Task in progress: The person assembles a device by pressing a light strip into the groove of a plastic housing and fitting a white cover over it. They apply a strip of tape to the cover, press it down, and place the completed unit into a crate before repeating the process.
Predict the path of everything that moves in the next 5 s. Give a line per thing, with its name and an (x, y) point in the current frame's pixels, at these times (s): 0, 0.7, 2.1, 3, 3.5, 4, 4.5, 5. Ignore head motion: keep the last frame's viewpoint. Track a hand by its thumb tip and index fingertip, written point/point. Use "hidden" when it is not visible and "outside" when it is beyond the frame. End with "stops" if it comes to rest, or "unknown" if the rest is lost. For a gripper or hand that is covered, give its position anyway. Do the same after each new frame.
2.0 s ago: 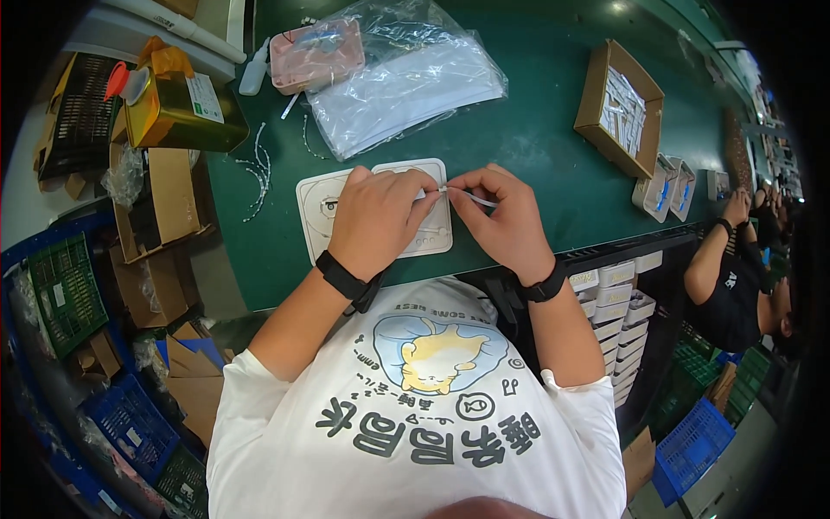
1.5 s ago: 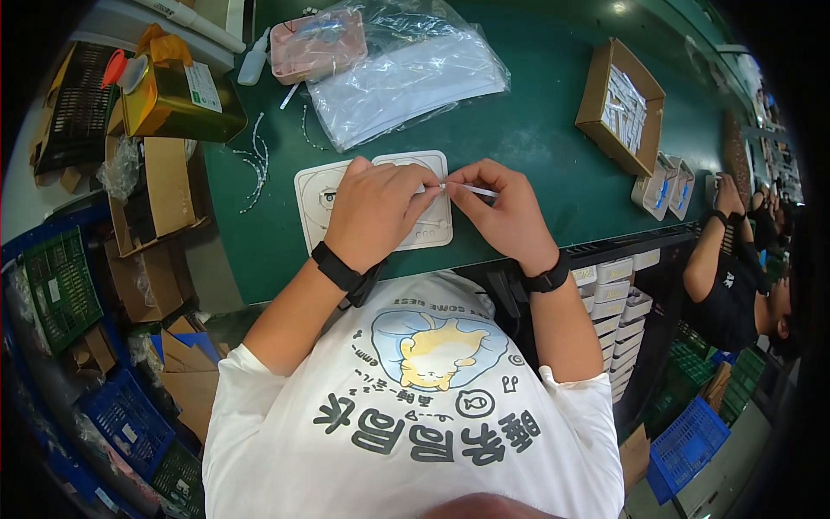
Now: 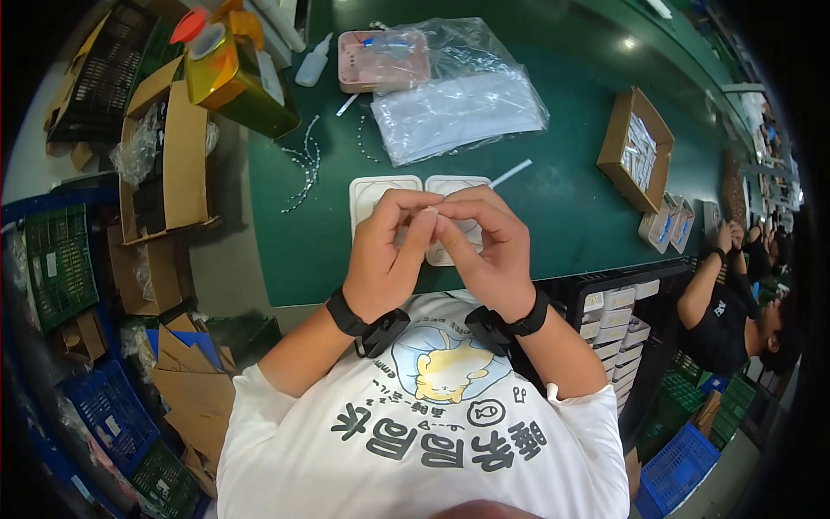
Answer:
white plastic housing: (458, 218) (458, 218) (458, 218) (458, 218) (458, 218) (458, 218) (475, 234) (475, 234)
thin white light strip: (511, 173) (511, 173) (511, 173) (511, 173) (511, 173) (494, 191) (524, 234) (509, 240)
thin white light strip: hidden (470, 227) (455, 216) (455, 203) (455, 203) (437, 192) (419, 182) (419, 182)
thin white light strip: hidden (331, 207) (311, 212) stops
left hand: (431, 223)/(434, 197) (340, 199)/(341, 189) (416, 210)/(424, 191) (410, 206)/(408, 198) (413, 208)/(409, 200) (459, 266)/(473, 169) (460, 281)/(482, 179) (459, 281)/(480, 180)
right hand: (441, 226)/(437, 210) (456, 193)/(456, 191) (434, 211)/(436, 202) (432, 205)/(434, 198) (436, 205)/(435, 195) (487, 201)/(494, 187) (490, 232)/(500, 225) (490, 232)/(496, 224)

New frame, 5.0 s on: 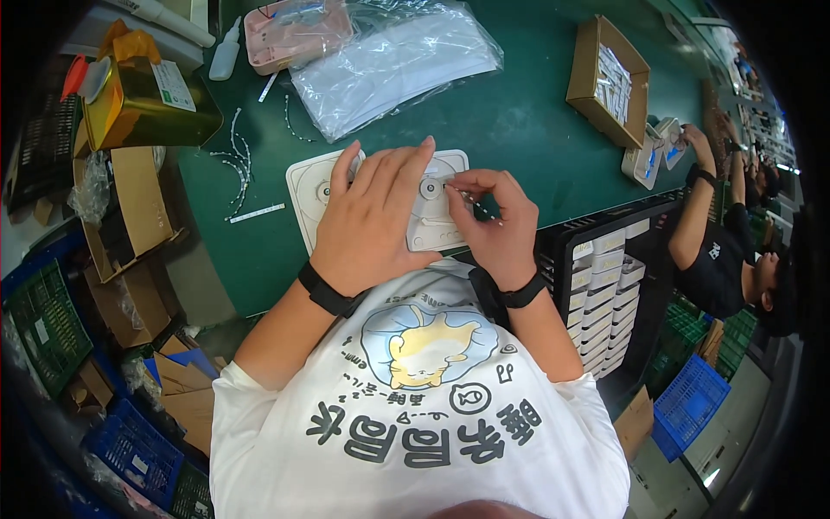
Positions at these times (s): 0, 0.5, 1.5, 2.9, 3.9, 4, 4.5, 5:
white plastic housing: (437, 200) (437, 200) (434, 201) (433, 201) (438, 201) (441, 201) (438, 191) (447, 185)
thin white light strip: (475, 204) (477, 210) (453, 161) hidden hidden hidden hidden hidden
left hand: (429, 252)/(430, 140) (430, 252)/(430, 142) (416, 193)/(418, 130) (421, 251)/(418, 210) (409, 246)/(435, 193) (411, 247)/(435, 193) (408, 224)/(425, 187) (425, 199)/(428, 196)
right hand: (455, 194)/(459, 184) (458, 194)/(462, 187) (446, 188)/(456, 167) (456, 198)/(434, 179) (448, 193)/(451, 182) (448, 193)/(452, 180) (452, 195)/(468, 182) (456, 201)/(467, 186)

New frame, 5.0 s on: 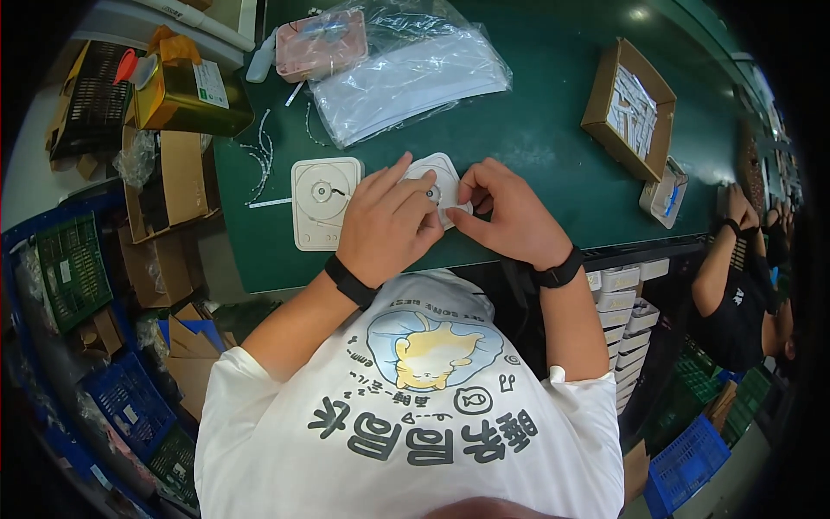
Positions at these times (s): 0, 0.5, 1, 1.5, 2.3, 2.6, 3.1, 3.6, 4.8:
white plastic housing: (433, 195) (433, 196) (648, 151) (726, 189) (690, 203) stops
white plastic housing: (326, 204) (326, 204) (326, 204) (380, 197) (439, 209) (438, 210) (439, 209) (440, 208) (425, 207)
thin white light strip: (416, 184) (416, 184) (416, 184) (416, 184) (453, 233) (457, 203) (442, 219) (444, 201) (417, 189)
left hand: (425, 209)/(426, 206) (424, 223)/(438, 162) (370, 197)/(361, 104) (383, 236)/(368, 156) (439, 249)/(432, 164) (440, 248)/(432, 164) (439, 247)/(432, 164) (440, 248)/(432, 164) (417, 230)/(411, 208)
right hand: (455, 216)/(468, 202) (464, 216)/(467, 192) (633, 167)/(669, 151) (707, 175)/(711, 192) (458, 208)/(466, 201) (456, 198)/(465, 195) (453, 207)/(459, 199) (454, 203)/(462, 189) (453, 221)/(428, 182)

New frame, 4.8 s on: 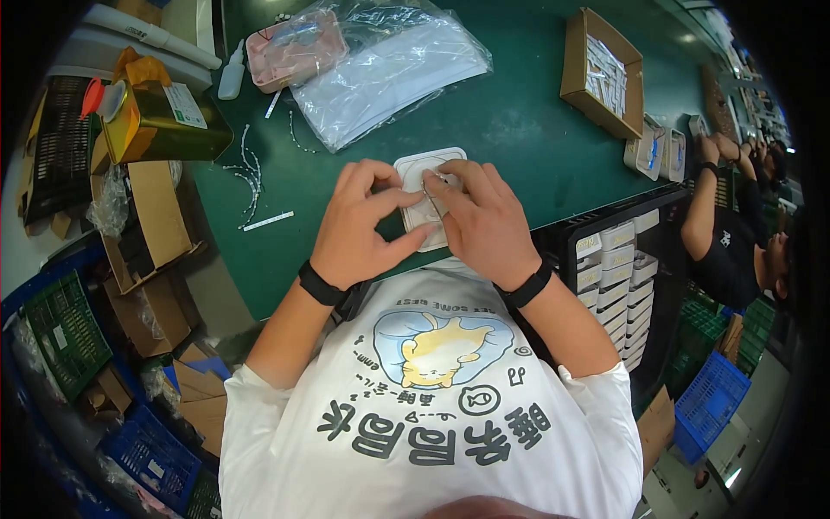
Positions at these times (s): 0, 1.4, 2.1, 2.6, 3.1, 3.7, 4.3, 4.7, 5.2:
white plastic housing: (429, 199) (432, 198) (422, 199) (395, 195) (680, 134) (669, 132) stops
white plastic housing: hidden hidden hidden hidden hidden hidden hidden (636, 279) (657, 270)
white plastic housing: hidden hidden hidden hidden hidden hidden (633, 255) (658, 267) (677, 273)
left hand: (424, 223)/(414, 202) (414, 246)/(433, 197) (416, 216)/(418, 207) (392, 233)/(406, 162) (406, 169)/(419, 150) (388, 177)/(396, 156) (396, 178)/(403, 159) (399, 183)/(406, 164) (424, 197)/(430, 176)
right hand: (457, 208)/(428, 173) (452, 193)/(458, 183) (446, 220)/(460, 197) (436, 219)/(437, 170) (661, 130)/(697, 153) (684, 247)/(680, 253) (624, 249)/(646, 270) (657, 269)/(674, 277) (677, 279)/(683, 276)

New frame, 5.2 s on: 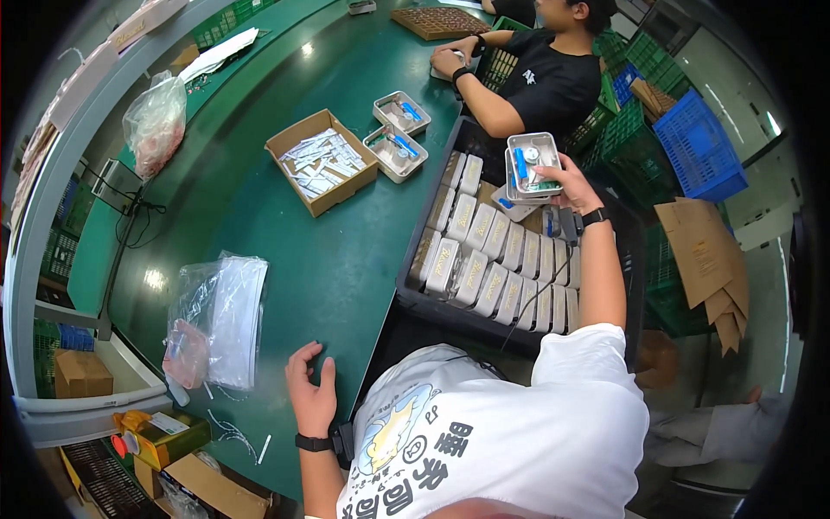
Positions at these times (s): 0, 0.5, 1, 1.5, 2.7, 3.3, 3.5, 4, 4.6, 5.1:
white plastic housing: (512, 204) (448, 222) (245, 381) (239, 394) (248, 447) (251, 436) stops
white plastic housing: (521, 186) (468, 184) (314, 275) (302, 294) (307, 358) (312, 298) (312, 298) (313, 318) (288, 354) (278, 386)
white plastic housing: (534, 163) (516, 166) (318, 262) (295, 293) (292, 352) (304, 251) (308, 255) (319, 294) (298, 268) (303, 334)
left hand: (326, 362)/(316, 347) (461, 287)/(410, 221) (328, 348)/(296, 338) (318, 365)/(305, 355) (301, 449)/(307, 444) (321, 424)/(320, 434) (324, 384)/(300, 378) (334, 333)/(295, 301) (304, 367)/(279, 329) (344, 393)/(295, 372)
right hand: (536, 168)/(544, 155) (535, 169)/(504, 143) (353, 224)/(315, 257) (325, 241)/(284, 279) (340, 349)/(293, 324) (322, 235)/(310, 220) (325, 233)/(315, 227) (352, 285)/(322, 248) (325, 273)/(301, 230) (330, 341)/(308, 313)

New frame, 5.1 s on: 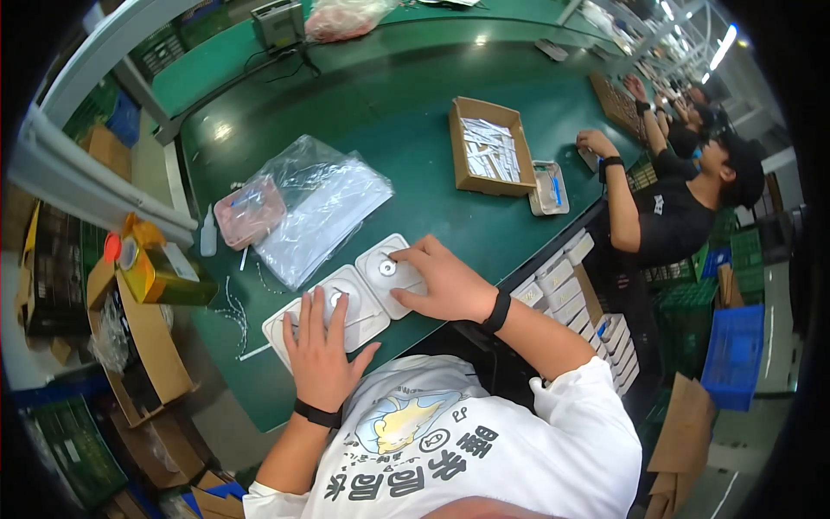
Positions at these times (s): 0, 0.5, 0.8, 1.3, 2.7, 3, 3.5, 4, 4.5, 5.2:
white plastic housing: (394, 274) (400, 289) stops
thin white light strip: hidden hidden hidden (483, 120) (393, 293) (393, 278) (426, 246) (430, 258) stops
thin white light strip: hidden hidden hidden hidden hidden hidden (345, 288) (387, 271) (402, 269) (402, 268)
left hand: (376, 347)/(348, 300) (377, 337)/(362, 297) (377, 337)/(363, 298) (379, 336)/(364, 296) (389, 283)/(388, 280) (391, 284)/(385, 282) (349, 264)/(344, 266) (395, 267)/(384, 265) (406, 272)/(402, 265) (406, 270)/(403, 266)
right hand: (400, 295)/(396, 257) (499, 137)/(495, 135) (485, 133)/(484, 128) (487, 133)/(492, 129) (397, 293)/(397, 287) (396, 293)/(395, 286) (426, 235)/(421, 231) (415, 255)/(416, 254) (423, 257)/(424, 253) (422, 259)/(421, 255)

